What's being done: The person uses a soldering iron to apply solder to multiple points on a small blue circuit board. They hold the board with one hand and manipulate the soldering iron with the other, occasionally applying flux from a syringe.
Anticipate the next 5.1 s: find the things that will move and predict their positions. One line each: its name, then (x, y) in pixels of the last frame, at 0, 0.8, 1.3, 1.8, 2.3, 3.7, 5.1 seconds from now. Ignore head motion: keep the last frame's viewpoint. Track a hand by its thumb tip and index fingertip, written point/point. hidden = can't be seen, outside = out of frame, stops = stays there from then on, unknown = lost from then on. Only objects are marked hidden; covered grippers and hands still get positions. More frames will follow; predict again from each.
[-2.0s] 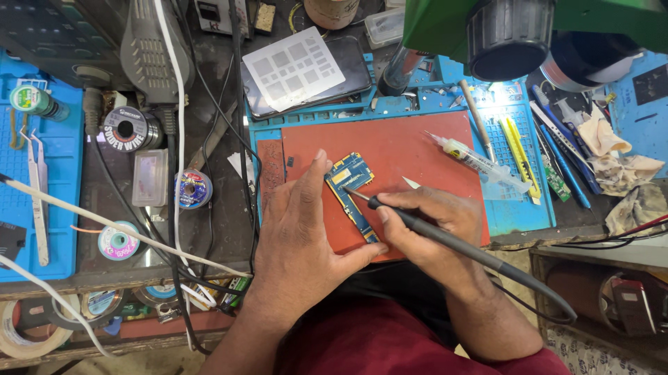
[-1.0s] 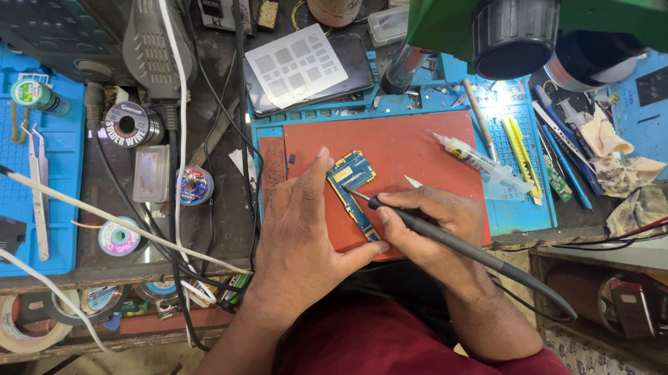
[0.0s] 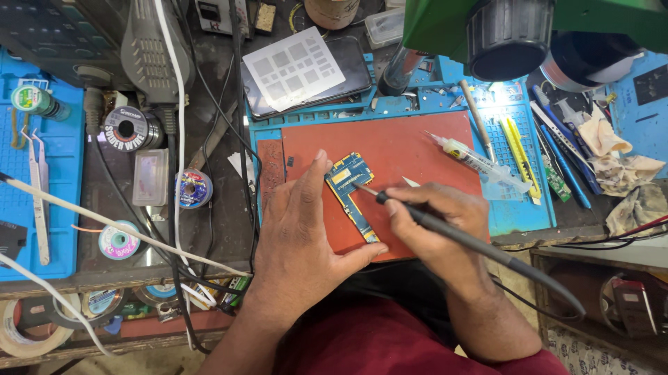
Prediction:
black soldering iron: (452, 232) (463, 235) (446, 248) (447, 248) (446, 253) (452, 241) (455, 243)
left hand: (379, 256)/(320, 155) (383, 253)/(320, 153) (358, 234)/(331, 158) (362, 226)/(318, 153) stops
right hand: (393, 205)/(392, 189) (408, 199)/(405, 189) (393, 218)/(395, 200) (392, 217)/(394, 201) (389, 225)/(389, 210) (398, 215)/(398, 199) (399, 218)/(398, 205)

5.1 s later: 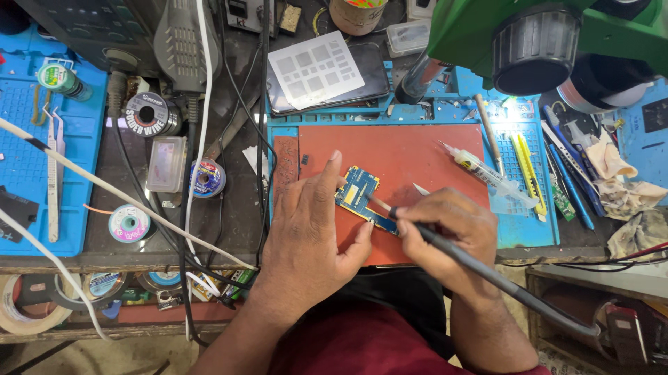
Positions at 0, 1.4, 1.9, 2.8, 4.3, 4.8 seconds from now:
black soldering iron: (458, 253) (470, 236) (468, 234) (468, 235) (462, 239) (460, 239)

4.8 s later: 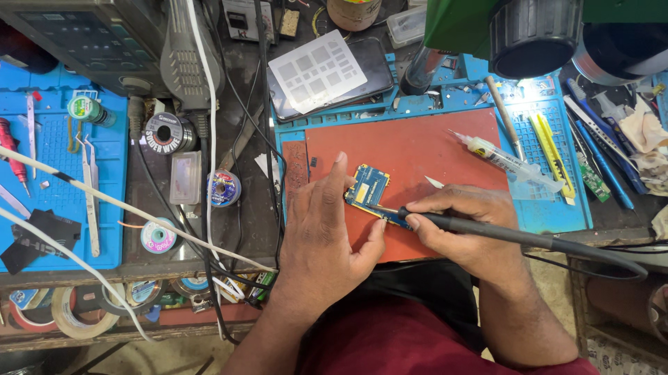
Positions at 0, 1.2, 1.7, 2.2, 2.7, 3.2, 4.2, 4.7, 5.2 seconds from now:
black soldering iron: (482, 229) (493, 195) (503, 202) (492, 219) (490, 220) (491, 222) (494, 223) (493, 221) (493, 218)
small blue circuit board: (371, 195) (387, 188) (384, 190) (372, 196) stops
left hand: (380, 226)/(338, 155) (399, 214)/(351, 149) (394, 217)/(353, 145) (380, 224)/(341, 153) stops
right hand: (414, 220)/(414, 206) (448, 194)/(448, 185) (450, 195)/(449, 186) (423, 203)/(422, 189) (419, 204)/(420, 190) (417, 208)/(418, 194) (420, 206)/(421, 192) (424, 203)/(423, 189) (427, 198)/(426, 185)

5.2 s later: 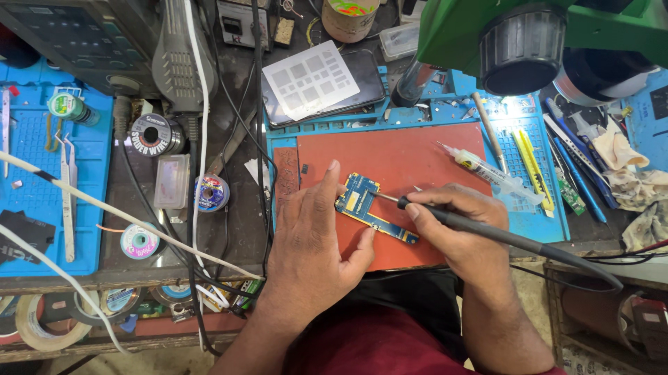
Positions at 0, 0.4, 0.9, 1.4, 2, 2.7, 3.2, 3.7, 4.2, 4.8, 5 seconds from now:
right hand: (415, 208)/(414, 195) (405, 219)/(406, 205) (405, 222)/(406, 208) (405, 225)/(406, 210) (405, 226)/(404, 212) (405, 222)/(407, 208) (404, 224)/(406, 208) (407, 216)/(407, 201) (409, 214)/(409, 199) (406, 217)/(408, 203) (409, 212)/(410, 196)

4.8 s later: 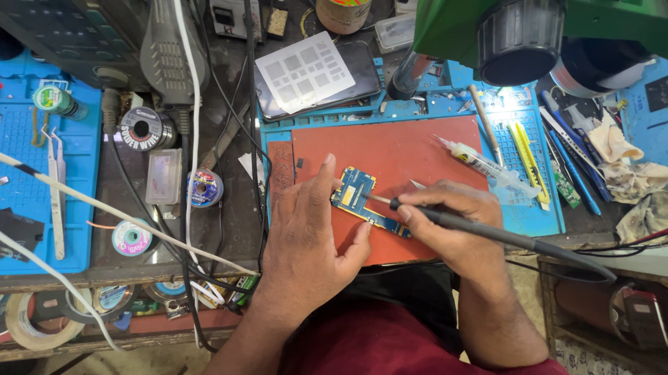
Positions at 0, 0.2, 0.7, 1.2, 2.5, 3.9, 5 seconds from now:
black soldering iron: (471, 226) (471, 223) (493, 224) (471, 258) (456, 256) stops
right hand: (402, 211)/(404, 197) (405, 206)/(406, 190) (441, 199)/(430, 192) (404, 226)/(404, 209) (395, 226)/(395, 207) stops

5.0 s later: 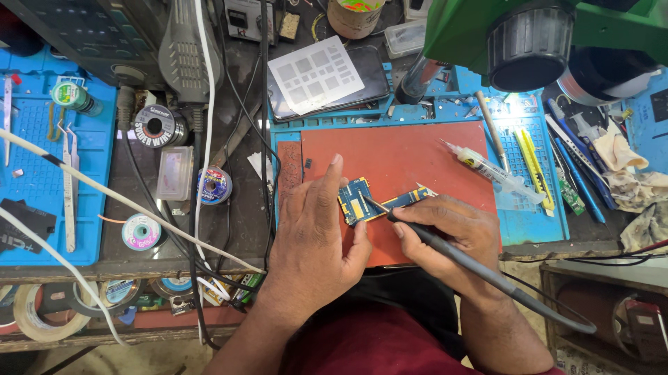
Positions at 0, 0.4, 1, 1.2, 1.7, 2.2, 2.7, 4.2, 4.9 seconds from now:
black soldering iron: (459, 257) (463, 260) (467, 265) (469, 266) (473, 272) (476, 276) (480, 279) (475, 275) (464, 267)
right hand: (400, 226)/(401, 208) (403, 230)/(403, 211) (406, 232)/(406, 217) (408, 233)/(408, 219) (410, 239)/(408, 224) (412, 241)/(410, 229) (413, 243)/(413, 232) (412, 242)/(412, 230) (403, 234)/(406, 218)

